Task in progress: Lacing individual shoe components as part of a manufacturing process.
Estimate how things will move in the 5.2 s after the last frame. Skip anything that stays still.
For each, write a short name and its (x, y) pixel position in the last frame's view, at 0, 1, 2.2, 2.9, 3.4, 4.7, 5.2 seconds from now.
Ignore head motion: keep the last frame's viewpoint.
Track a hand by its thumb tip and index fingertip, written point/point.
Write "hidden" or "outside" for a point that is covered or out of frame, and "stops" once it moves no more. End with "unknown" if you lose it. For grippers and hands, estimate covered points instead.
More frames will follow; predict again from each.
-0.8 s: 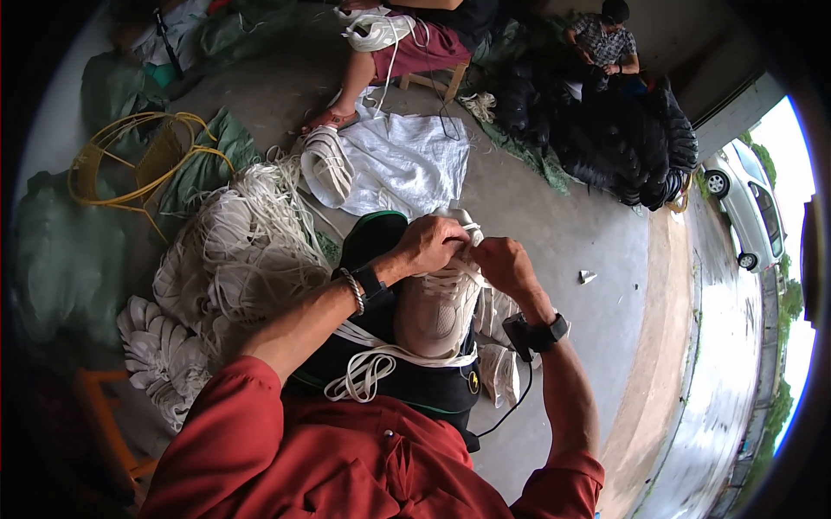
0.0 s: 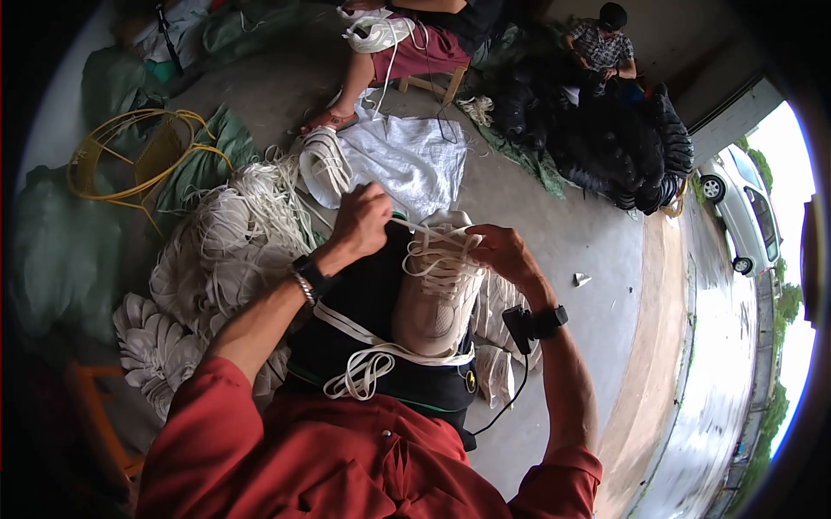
white shoe upper: (438, 291) (443, 292) (553, 282) (460, 315) hidden hidden hidden
stack of white shoe uppers: hidden hidden (456, 301) (444, 232) (469, 286) (447, 280) (451, 280)
white shoelace: (436, 249) (436, 250) (574, 274) (472, 291) hidden hidden hidden
left hand: (389, 215)/(388, 216) (396, 240)/(394, 250) (463, 276)/(440, 242) (398, 182)/(401, 175) (469, 261)/(449, 228) (460, 307)/(429, 303) (445, 294)/(435, 291)
right hand: (475, 248)/(470, 234) (481, 222)/(478, 219) (537, 272)/(535, 261) (497, 247)/(486, 244) (529, 219)/(517, 210) (456, 231)/(460, 207) (458, 231)/(462, 208)

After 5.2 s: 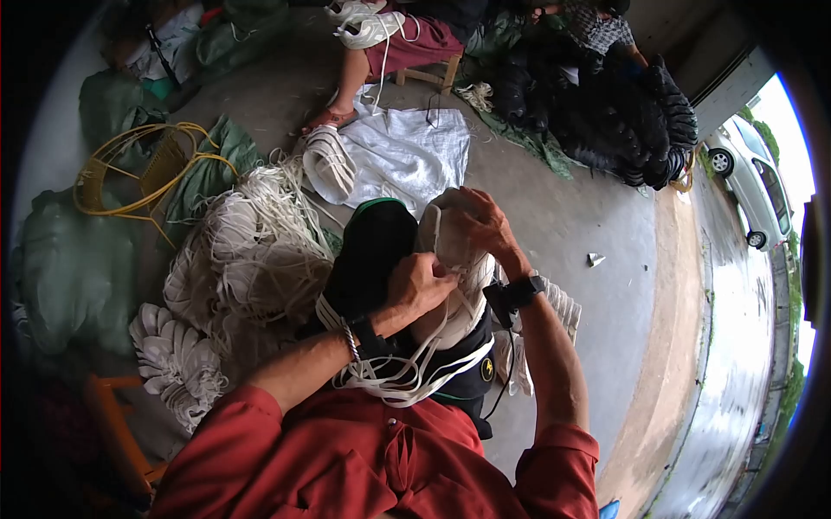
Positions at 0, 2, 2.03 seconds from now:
white shoelace: (431, 337) (428, 239) (426, 237)
left hand: (449, 275)/(439, 274) (392, 212)/(402, 218) (386, 202)/(398, 207)
right hand: (457, 211)/(460, 189) (459, 298)/(452, 295) (451, 308)/(445, 305)

